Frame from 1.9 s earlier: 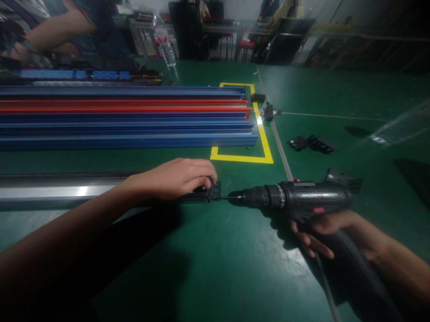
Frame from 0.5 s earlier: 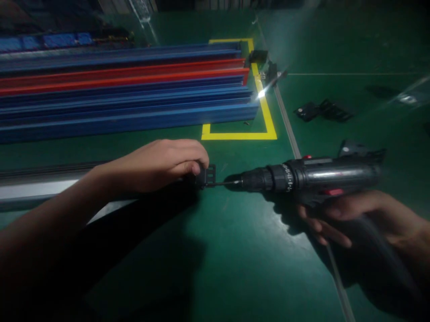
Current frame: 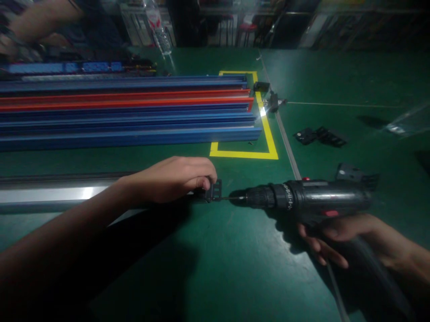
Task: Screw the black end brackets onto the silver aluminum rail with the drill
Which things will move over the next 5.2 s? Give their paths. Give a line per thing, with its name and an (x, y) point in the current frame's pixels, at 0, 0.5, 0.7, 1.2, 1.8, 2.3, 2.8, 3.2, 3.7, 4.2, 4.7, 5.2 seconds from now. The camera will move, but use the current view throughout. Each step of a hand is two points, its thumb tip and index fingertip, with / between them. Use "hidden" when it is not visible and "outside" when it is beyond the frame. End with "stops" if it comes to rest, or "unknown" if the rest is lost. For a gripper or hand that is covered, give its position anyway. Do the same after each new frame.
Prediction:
right hand: (330, 233)/(302, 230) (331, 234)/(298, 234) (332, 235)/(304, 237) (331, 235)/(307, 237) (330, 236)/(309, 235) (330, 238)/(311, 238) (327, 236)/(309, 236) (327, 237)/(308, 238) (328, 237)/(310, 238) (329, 238)/(310, 237) (327, 236)/(309, 236) (328, 235)/(307, 235)

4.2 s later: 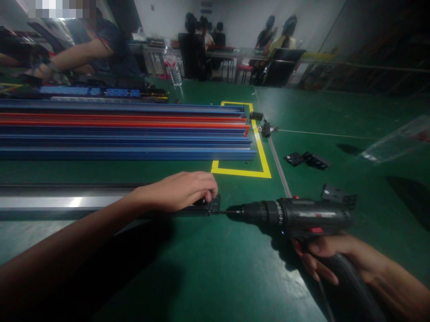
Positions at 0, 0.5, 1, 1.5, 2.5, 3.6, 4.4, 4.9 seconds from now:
right hand: (314, 250)/(299, 250) (313, 248)/(298, 249) (313, 247)/(296, 247) (312, 246)/(294, 245) stops

